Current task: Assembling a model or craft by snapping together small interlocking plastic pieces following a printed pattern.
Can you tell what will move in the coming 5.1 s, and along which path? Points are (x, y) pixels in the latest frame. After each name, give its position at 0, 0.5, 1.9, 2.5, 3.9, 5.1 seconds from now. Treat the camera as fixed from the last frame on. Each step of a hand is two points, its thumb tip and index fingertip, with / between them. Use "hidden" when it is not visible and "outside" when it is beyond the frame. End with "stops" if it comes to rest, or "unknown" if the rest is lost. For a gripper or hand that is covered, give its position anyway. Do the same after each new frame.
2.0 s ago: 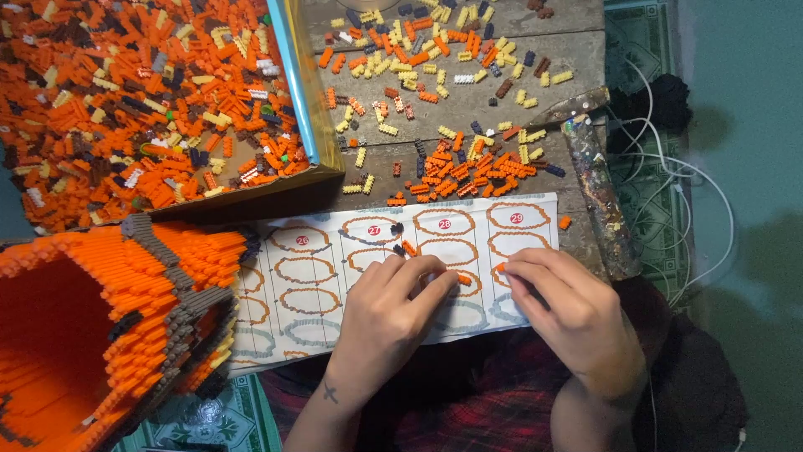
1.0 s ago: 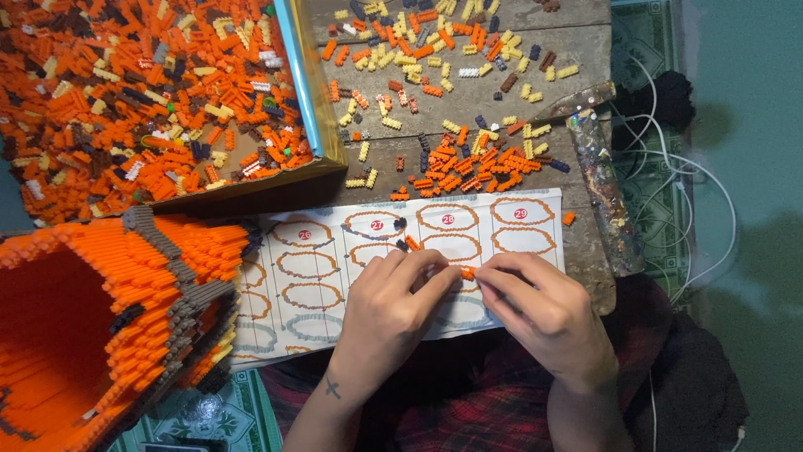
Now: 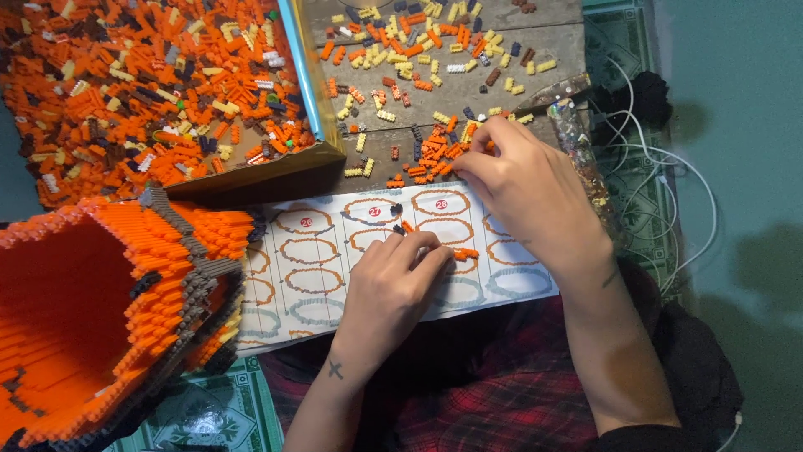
orange interlocking block: hidden hidden (463, 257) (462, 272) (503, 206) (524, 183)
left hand: (444, 254)/(444, 253) (449, 253)/(447, 254) (461, 281)/(462, 262) (467, 291)/(460, 281) (463, 260)/(473, 255) (425, 251)/(435, 244)
right hand: (459, 177)/(465, 163) (458, 179)/(463, 162) (470, 264)/(477, 255) (464, 275)/(476, 279) (516, 215)/(509, 212) (509, 244)/(513, 233)

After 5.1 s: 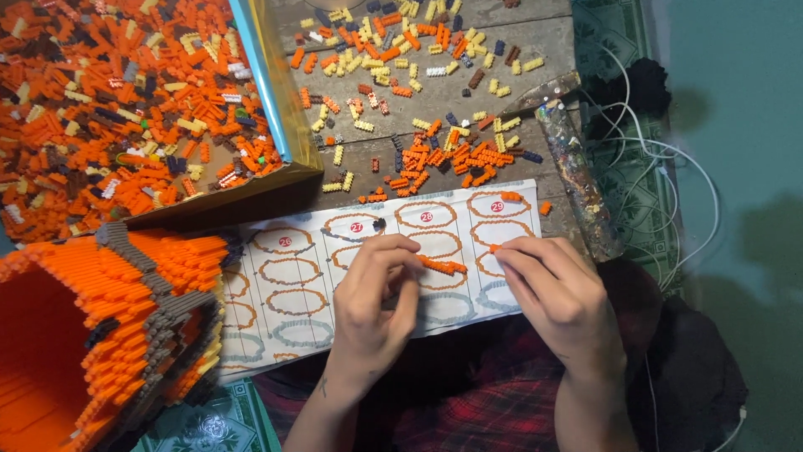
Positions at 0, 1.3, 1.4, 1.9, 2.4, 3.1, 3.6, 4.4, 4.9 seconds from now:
strip of joined orange blocks: (440, 265) (455, 265) (455, 266) (455, 266) (454, 266) (455, 267) (463, 262) stops
orange interlocking block: (511, 196) (511, 196) (511, 196) (511, 196) (511, 196) (511, 196) (505, 193) (469, 257) (468, 257)
small orange block: (494, 249) (487, 256) (481, 261) (467, 266) (466, 266) (463, 268) (473, 262) hidden hidden
left hand: (409, 272)/(418, 265) (450, 275)/(449, 266) (450, 275)/(450, 268) (453, 277)/(450, 268) (453, 276)/(450, 268) (452, 275)/(449, 268) (448, 273)/(454, 259) stops
right hand: (498, 259)/(501, 249) (496, 262)/(495, 258) (495, 265)/(490, 263) (483, 267)/(479, 264) (479, 265)/(476, 262) (480, 278)/(471, 266) (517, 195)/(508, 190) (479, 253)/(478, 247) (481, 259)/(476, 251)

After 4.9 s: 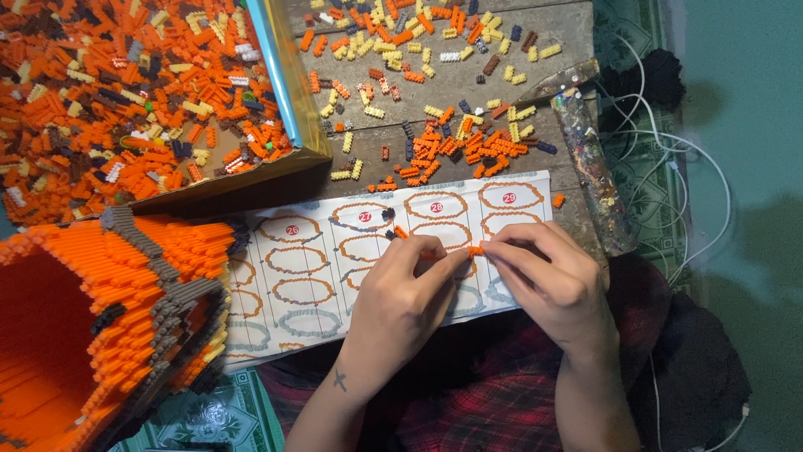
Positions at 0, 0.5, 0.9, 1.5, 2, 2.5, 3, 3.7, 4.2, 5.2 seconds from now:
strip of joined orange blocks: (468, 251) (469, 252) (466, 254) (470, 260) (473, 264) (477, 261) (470, 261) (470, 260) (417, 278) (446, 267)
small black block: (388, 213) (388, 213) (388, 213) (388, 213) (388, 213) (388, 213) (388, 213) (388, 213) (386, 214) (534, 283)
tiny orange block: (371, 188) (371, 188) (371, 188) (457, 223) (535, 254) (515, 257) (495, 260) (482, 257) hidden hidden
left hand: (458, 265)/(465, 252) (460, 265)/(465, 253) (459, 266)/(463, 254) (448, 283)/(447, 269) (450, 281)/(460, 266) (469, 271)/(468, 265) (469, 272)/(469, 263) (453, 274)/(468, 264) (400, 267)/(411, 253) (484, 310)/(493, 301)
right hand: (491, 252)/(486, 244) (491, 247)/(488, 244) (489, 257)/(484, 247) (380, 184)/(382, 189) (534, 258)/(527, 260) (533, 263)/(533, 257) (502, 260)/(501, 265) (495, 258)/(492, 260) (419, 240)/(387, 205) (531, 288)/(540, 284)

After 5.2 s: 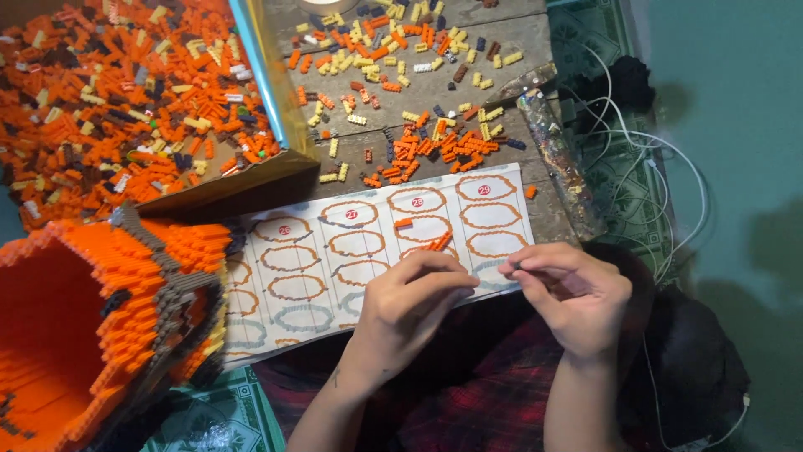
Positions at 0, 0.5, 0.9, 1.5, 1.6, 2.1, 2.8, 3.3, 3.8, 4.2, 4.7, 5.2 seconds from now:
strip of joined orange blocks: (434, 246) (434, 246) (434, 246) (434, 246) (434, 246) (434, 246) (434, 246) (434, 246) (434, 246) (434, 252) (447, 270) (446, 262)
small black block: (516, 266) (507, 274) (490, 289) (482, 286) (481, 285) (482, 286) (481, 285) (481, 282) (496, 275) (516, 258) (506, 244) (494, 248)
small black block: hidden hidden (474, 287) (476, 288) (476, 287) (479, 287) (478, 288) (479, 286) (492, 277) (515, 264) hidden hidden
left hand: (467, 289)/(474, 280) (469, 290)/(473, 278) (473, 299)/(473, 277) (472, 298)/(467, 289) (469, 299)/(466, 290) (470, 300)/(472, 289) (468, 299)/(468, 286) (471, 294)/(470, 285) (446, 283)/(444, 261) (428, 260)/(421, 251) (448, 276)/(441, 277) (463, 270)/(461, 269)
right hand: (513, 271)/(521, 266) (503, 282)/(513, 275) (495, 292)/(498, 286) (485, 288)/(489, 285) (484, 289)/(490, 285) (485, 285)/(488, 284) (491, 283)/(488, 281) (486, 281)/(487, 279) (499, 277)/(509, 275) (524, 257)/(521, 257) (512, 246)/(512, 245) (498, 247)/(497, 243)

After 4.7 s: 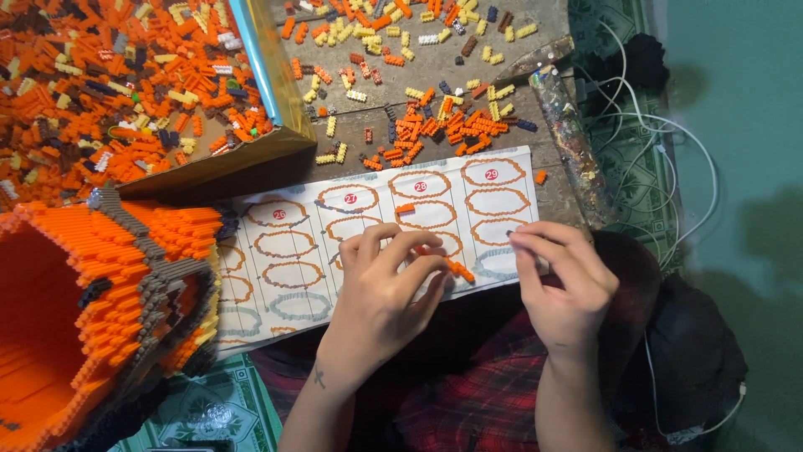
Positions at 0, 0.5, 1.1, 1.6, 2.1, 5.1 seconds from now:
strip of joined orange blocks: (449, 264) (448, 255) (453, 239) (454, 237) (455, 238) (431, 255)
small black block: (511, 235) (498, 239) (492, 236) (480, 241) (478, 242) (469, 246)
left hand: (449, 268)/(441, 270) (464, 262)/(463, 261) (456, 257)/(469, 247) stops
right hand: (516, 238)/(516, 237) (502, 239)/(501, 234) (499, 237)/(497, 236) (488, 243)/(485, 244) (489, 243)/(482, 243) (478, 259)/(473, 245)

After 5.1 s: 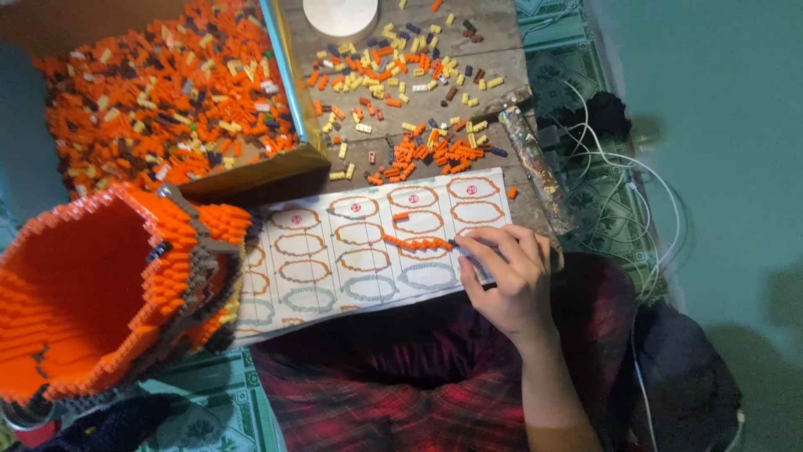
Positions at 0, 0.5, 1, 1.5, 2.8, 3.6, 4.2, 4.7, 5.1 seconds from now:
orange interlocking block: (401, 217) (401, 217) (401, 217) (401, 217) (458, 188) (463, 216) (444, 224) (429, 231) (430, 232)
small black block: (453, 242) (453, 242) (454, 241) (452, 239) (447, 244) (440, 280) (440, 274) (434, 276) (432, 273)
small black block: (452, 242) (451, 242) (453, 241) (451, 239) (445, 245) (439, 277) (438, 273) (433, 275) (431, 272)
right hand: (461, 254)/(456, 241) (461, 255)/(457, 240) (460, 256)/(458, 237) (459, 257)/(457, 237) (468, 188)/(456, 188) (466, 221)/(464, 212) (489, 205)/(479, 202) (435, 232)/(434, 217) (433, 231)/(429, 220)

